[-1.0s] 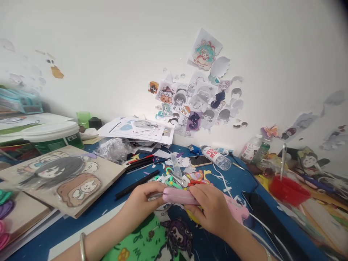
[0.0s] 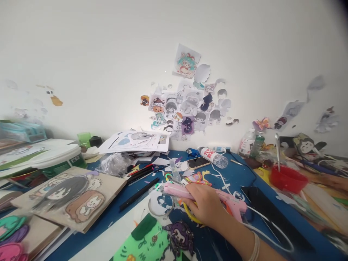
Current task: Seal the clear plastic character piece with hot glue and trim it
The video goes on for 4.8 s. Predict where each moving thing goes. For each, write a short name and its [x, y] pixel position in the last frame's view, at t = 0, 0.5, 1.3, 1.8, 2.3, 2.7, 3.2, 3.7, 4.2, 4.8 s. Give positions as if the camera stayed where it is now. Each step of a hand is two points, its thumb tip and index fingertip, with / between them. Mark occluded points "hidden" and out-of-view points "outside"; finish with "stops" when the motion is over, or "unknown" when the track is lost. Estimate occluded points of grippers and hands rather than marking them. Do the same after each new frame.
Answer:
clear plastic character piece: hidden hidden [165, 196] [162, 194] [163, 194] [159, 191] [160, 192] [160, 193] [163, 194] [168, 201]
right hand: [185, 198]/[188, 197] [185, 199]/[188, 199] [182, 193]/[183, 205] [185, 188]/[184, 202] [183, 192]/[185, 205] [183, 192]/[184, 202] [182, 194]/[189, 209] [187, 188]/[188, 203] [182, 194]/[185, 209] [182, 194]/[186, 206]

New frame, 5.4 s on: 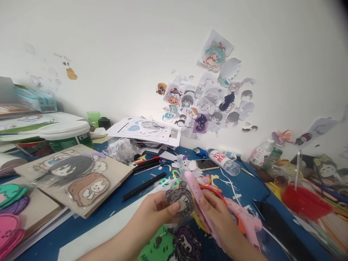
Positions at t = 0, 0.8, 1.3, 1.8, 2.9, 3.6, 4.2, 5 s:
clear plastic character piece: [180, 202] [178, 197] [174, 192] [172, 190] [175, 193] [178, 201] [180, 203] [180, 205]
pink mini heat-sealing iron: [201, 202] [202, 200] [204, 191] [199, 199] [205, 196] [200, 203] [202, 197] [200, 197]
left hand: [184, 203]/[184, 203] [181, 197]/[182, 196] [178, 190]/[179, 184] [178, 190]/[178, 185] [180, 193]/[178, 195] [182, 201]/[181, 202] [183, 205]/[182, 207] [182, 207]/[180, 209]
right hand: [198, 195]/[196, 209] [200, 192]/[196, 201] [202, 191]/[202, 203] [195, 198]/[199, 212] [203, 192]/[199, 207] [197, 196]/[196, 212] [198, 196]/[199, 208] [198, 196]/[200, 208]

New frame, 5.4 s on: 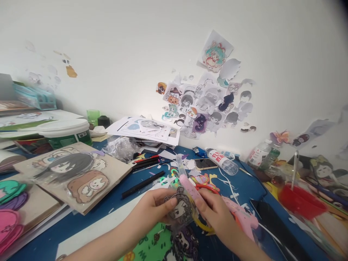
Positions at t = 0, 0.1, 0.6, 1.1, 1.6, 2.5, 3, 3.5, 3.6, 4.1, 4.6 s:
clear plastic character piece: [179, 208] [180, 208] [179, 208] [178, 206] [178, 205] [180, 211] [180, 212] [181, 214] [181, 213] [181, 211] [162, 181]
pink mini heat-sealing iron: [196, 196] [196, 196] [197, 197] [210, 191] [202, 186] [198, 200] [198, 198] [197, 197] [197, 197] [198, 197] [194, 204]
left hand: [181, 198]/[183, 194] [181, 197]/[184, 193] [181, 198]/[184, 193] [180, 196]/[181, 194] [181, 194]/[181, 191] [181, 201]/[182, 197] [182, 202]/[183, 199] [181, 204]/[182, 200] [181, 204]/[181, 199] [182, 214]/[178, 198] [169, 181]/[160, 174]
right hand: [194, 197]/[199, 211] [193, 197]/[197, 212] [195, 196]/[199, 210] [204, 185]/[202, 199] [195, 190]/[197, 181] [197, 197]/[194, 202] [194, 198]/[193, 206] [192, 200]/[193, 205] [194, 198]/[193, 204] [196, 197]/[196, 204] [193, 213]/[192, 195]

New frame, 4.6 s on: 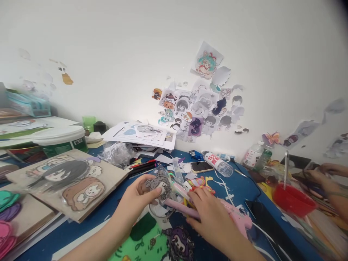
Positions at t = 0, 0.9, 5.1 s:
clear plastic character piece: [158, 186] [158, 183] [164, 197]
pink mini heat-sealing iron: [189, 207] [175, 243] [175, 243]
scissors with yellow and red handles: [191, 190] [191, 189] [186, 209]
left hand: [164, 185]/[156, 179] [164, 180]/[161, 176] [170, 192]/[165, 192]
right hand: [190, 216]/[188, 198] [201, 200]/[196, 181] [180, 235]/[179, 195]

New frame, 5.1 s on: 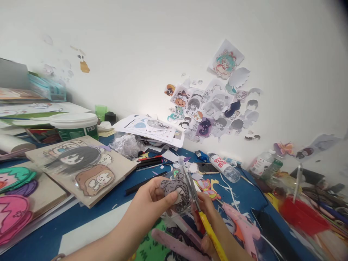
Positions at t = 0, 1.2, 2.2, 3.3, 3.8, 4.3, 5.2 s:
clear plastic character piece: [176, 194] [178, 196] [181, 201] [184, 210] [186, 214] [185, 214] [184, 202]
scissors with yellow and red handles: [198, 209] [200, 210] [202, 212] [204, 214] [204, 206] [205, 199] [204, 190]
left hand: [184, 190]/[175, 189] [186, 192]/[179, 190] [187, 198]/[181, 194] [190, 208]/[183, 205] [194, 216]/[186, 208] [193, 208]/[187, 205] [186, 201]/[183, 193]

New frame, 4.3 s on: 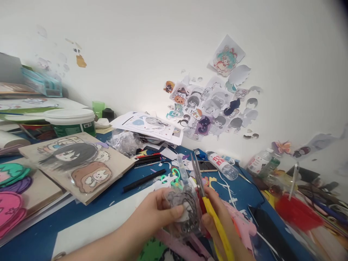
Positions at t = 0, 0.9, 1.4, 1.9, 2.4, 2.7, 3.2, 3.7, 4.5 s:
clear plastic character piece: [183, 211] [182, 200] [186, 204] [186, 198] [187, 203] [188, 201] [185, 204] [167, 176] [182, 198]
pink mini heat-sealing iron: [182, 246] [182, 246] [182, 246] [182, 246] [182, 246] [182, 246] [182, 246] [181, 229] [201, 212]
scissors with yellow and red handles: [203, 196] [201, 187] stops
left hand: [191, 205]/[185, 202] [184, 199]/[182, 190] [181, 206]/[192, 203] [170, 202]/[195, 213] [191, 204]/[185, 203] [189, 203]/[186, 200] [193, 215]/[191, 208] [173, 179]/[173, 173] [185, 213]/[179, 204]
right hand: [195, 209]/[191, 187] [199, 203]/[193, 203] [201, 203]/[197, 200] [197, 203]/[197, 210] [202, 205]/[196, 207] [204, 209]/[196, 207] [196, 205]/[196, 215] [176, 236]/[179, 206] [191, 233]/[191, 196]

